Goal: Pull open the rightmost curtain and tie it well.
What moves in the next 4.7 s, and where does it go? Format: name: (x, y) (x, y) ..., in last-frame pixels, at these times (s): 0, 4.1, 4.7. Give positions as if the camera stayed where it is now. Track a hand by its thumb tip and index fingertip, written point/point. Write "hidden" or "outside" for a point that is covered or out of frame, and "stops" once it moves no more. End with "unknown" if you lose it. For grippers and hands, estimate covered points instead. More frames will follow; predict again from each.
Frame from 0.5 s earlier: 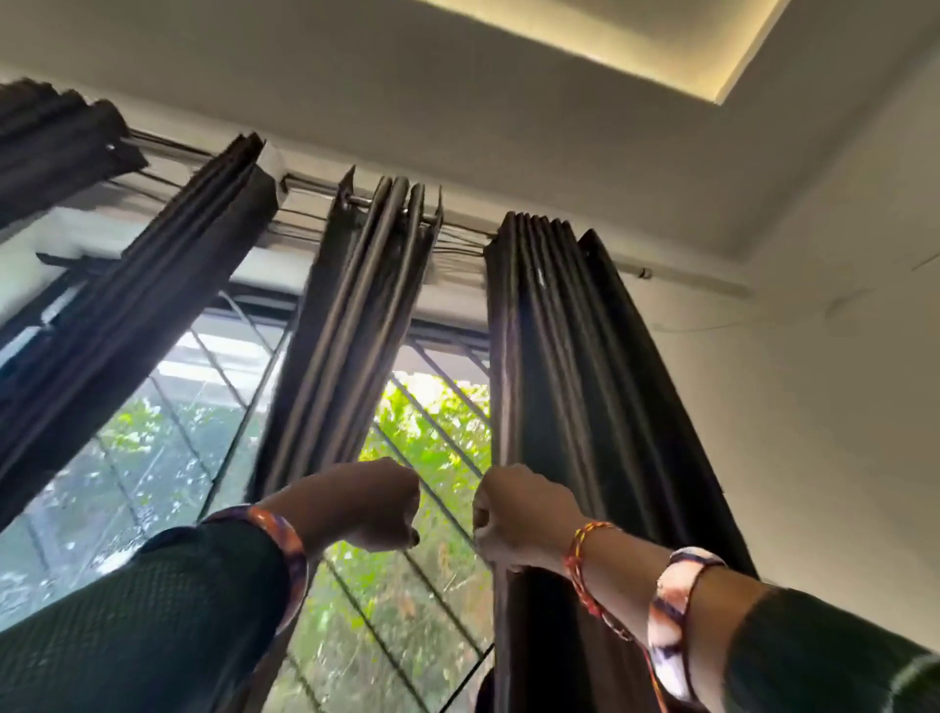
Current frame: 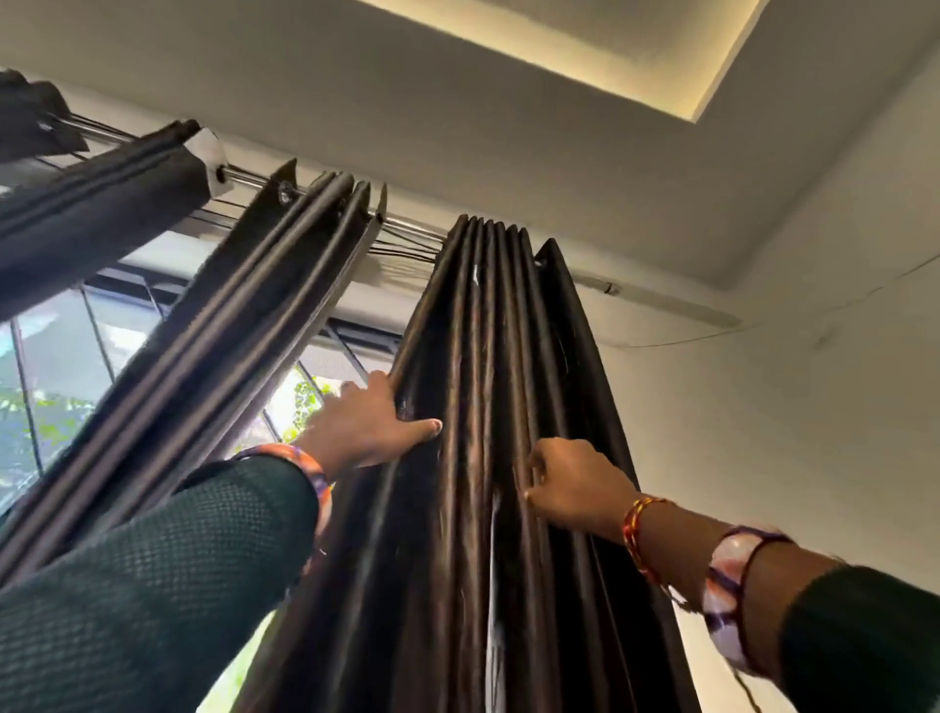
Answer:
dark brown embossed curtain: (411, 485) (124, 357) (277, 510)
dark brown embossed curtain: (566, 441) (148, 351) (362, 517)
grey curtain: (206, 375) outside (99, 305)
dark pleated curtain: (88, 228) outside outside
left hand: (438, 422)/(381, 390) outside (318, 372)/(315, 373)
right hand: (525, 486)/(532, 484) outside (370, 444)/(384, 420)

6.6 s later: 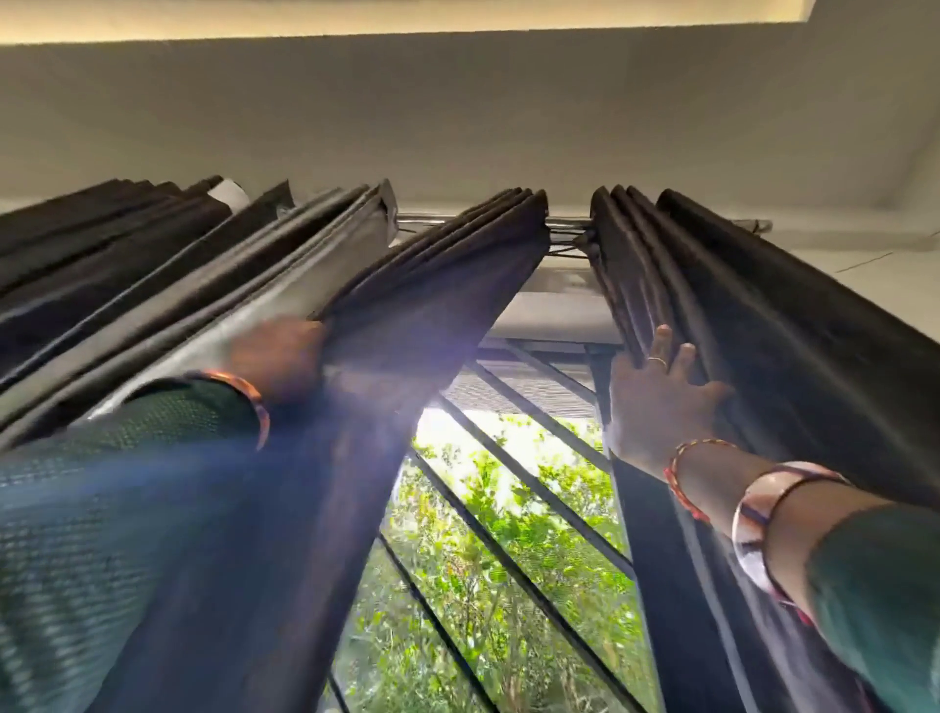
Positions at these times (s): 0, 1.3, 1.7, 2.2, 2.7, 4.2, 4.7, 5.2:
dark brown embossed curtain: (338, 441) (499, 370) (499, 370) (499, 370) (347, 522) hidden hidden hidden
dark brown embossed curtain: (764, 412) outside outside outside hidden hidden hidden hidden
left hand: (317, 350)/(326, 337) (792, 397)/(778, 384) (901, 384)/(883, 372) (786, 379)/(778, 381) (414, 353)/(427, 350) unknown
right hand: (616, 418)/(624, 355) outside outside (818, 399)/(760, 352) (434, 361)/(452, 365) unknown

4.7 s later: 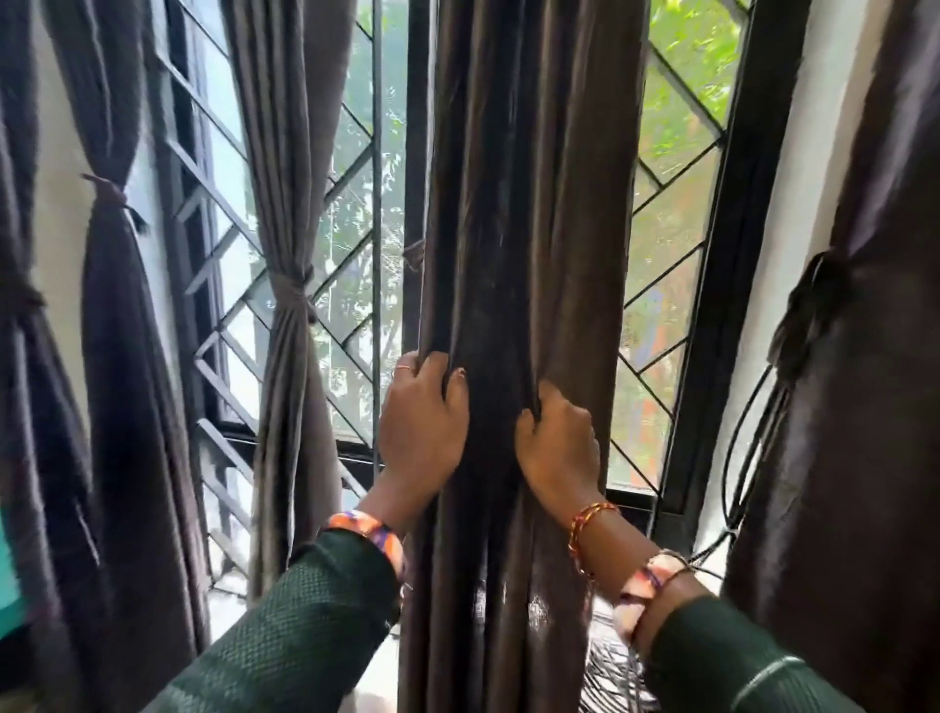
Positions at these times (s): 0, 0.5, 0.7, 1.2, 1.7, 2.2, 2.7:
dark brown embossed curtain: (511, 323) (511, 325) (492, 329) (503, 339) (479, 353) (539, 305) (628, 289)
left hand: (452, 363)/(442, 362) (483, 363)/(479, 397) (452, 367)/(440, 387) (480, 389)/(485, 356) (416, 374)/(408, 364) (510, 469)/(514, 358) (715, 386)/(670, 326)
right hand: (530, 409)/(535, 390) (471, 523)/(473, 451) (486, 475)/(523, 396) (530, 482)/(539, 389) (548, 415)/(591, 384) (588, 297)/(567, 334) (664, 239)/(637, 224)

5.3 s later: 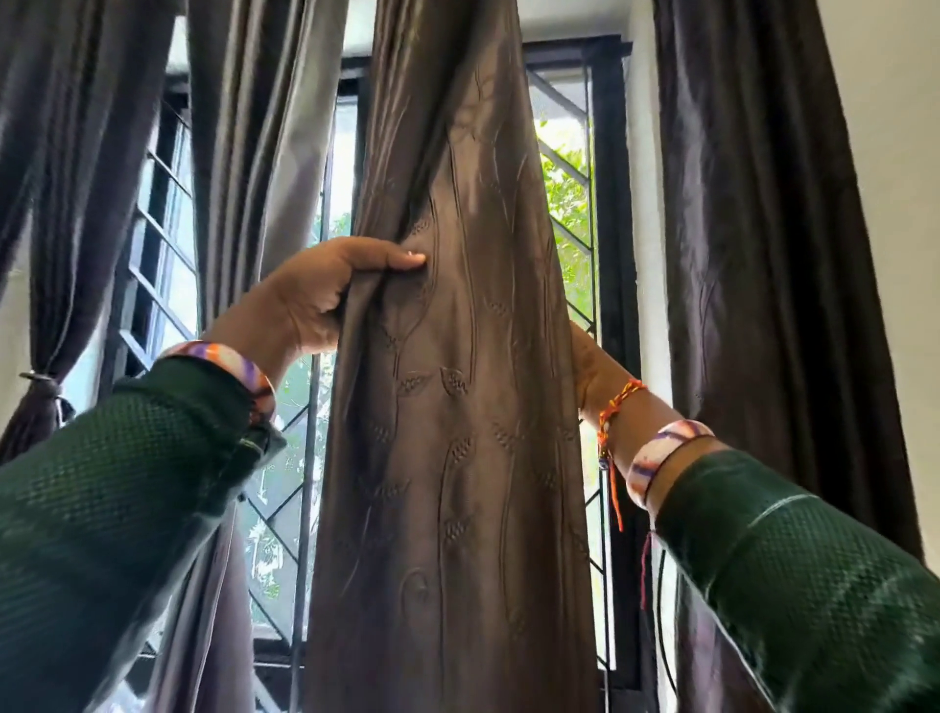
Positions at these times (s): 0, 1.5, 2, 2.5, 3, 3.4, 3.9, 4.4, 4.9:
dark brown embossed curtain: (455, 368) (442, 410) (444, 404) (396, 399) (352, 404) (348, 400) (363, 401) (399, 416) (400, 396)
dark fabric tieback: hidden (441, 262) (469, 217) (405, 237) (395, 202) (406, 226) (378, 300) (407, 297) (411, 313)
left hand: (423, 276)/(440, 294) (421, 344)/(429, 308) (414, 281)/(415, 298) (400, 238)/(396, 239) (354, 211)/(331, 196) (357, 243)/(354, 236) (382, 299)/(368, 306) (420, 269)/(381, 300) (397, 283)/(408, 305)
right hand: (514, 320)/(498, 361) (426, 258)/(433, 271) (451, 236)/(459, 230) (401, 239)/(400, 231) (378, 178)/(369, 197) (385, 213)/(389, 215) (353, 314)/(386, 284) (378, 307)/(421, 258) (400, 336)/(418, 293)

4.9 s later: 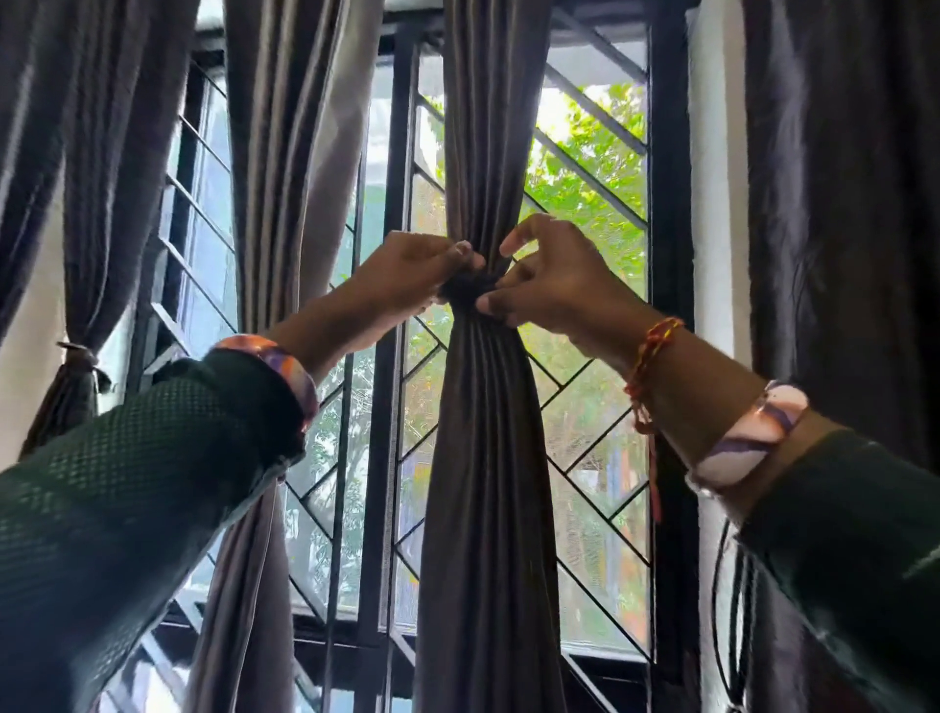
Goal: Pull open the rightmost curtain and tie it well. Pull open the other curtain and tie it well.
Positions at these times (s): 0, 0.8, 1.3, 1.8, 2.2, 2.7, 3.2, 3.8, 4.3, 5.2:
dark brown embossed curtain: (488, 375) (462, 440) (462, 474) (535, 468) (611, 479) stops
dark brown embossed curtain: (852, 309) (852, 309) (852, 309) (852, 309) (852, 309) outside (923, 486) (908, 542) outside outside
dark fabric tieback: (473, 285) (474, 347) stops
left hand: (474, 248)/(485, 273) (469, 502)/(475, 505) (465, 525)/(457, 525) (514, 529)/(450, 500) (772, 383)/(754, 371) (862, 467)/(846, 376) (856, 573)/(838, 584) (788, 584)/(768, 601) (832, 601)/(801, 614) outside
right hand: (476, 308)/(502, 259) (451, 472)/(464, 450) (455, 506)/(445, 501) (656, 464)/(634, 432) (927, 336)/(911, 296) (910, 459)/(930, 402) (885, 659)/(864, 576) outside outside/(866, 679) outside/(905, 686)

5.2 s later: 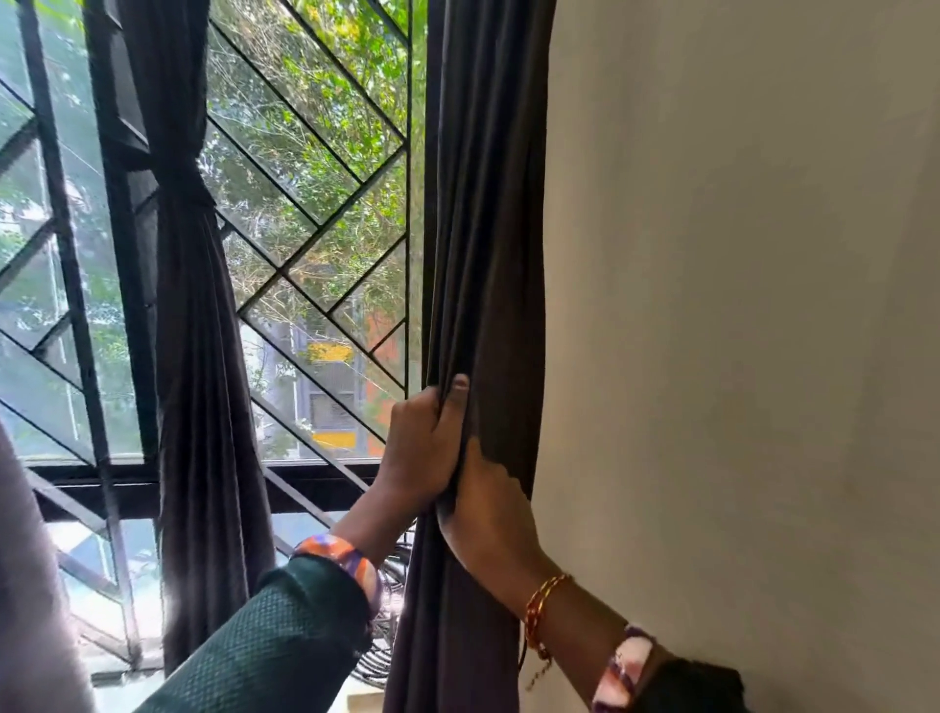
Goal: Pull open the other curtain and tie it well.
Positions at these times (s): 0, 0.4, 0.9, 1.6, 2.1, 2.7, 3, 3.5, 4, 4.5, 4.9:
dark brown embossed curtain: (482, 345) (476, 353) (558, 272) (590, 246) (594, 207) (589, 212) (609, 215) (693, 219) (693, 219) (653, 219) (644, 230)
dark fabric tieback: (418, 282) (418, 282) (418, 282) (512, 220) (645, 276) (431, 275) (461, 240) (544, 193) (501, 212) (475, 237) (442, 251)
left hand: (466, 374)/(458, 429) (439, 391)/(395, 311) (589, 340)/(538, 353) (521, 179)/(528, 206) (571, 173)/(607, 200) (518, 248)/(507, 258) (508, 216)/(499, 232) (596, 210)/(591, 210) (538, 210)/(548, 212) (549, 222)/(492, 214) (523, 246)/(447, 225)
right hand: (433, 473)/(446, 425) (433, 512)/(441, 418) (560, 241)/(556, 215) (584, 201)/(587, 176) (711, 82)/(655, 150) (626, 212)/(632, 230) (671, 188)/(650, 203) (707, 190)/(700, 173) (578, 251)/(634, 230) (543, 271)/(542, 238) (576, 271)/(587, 232)

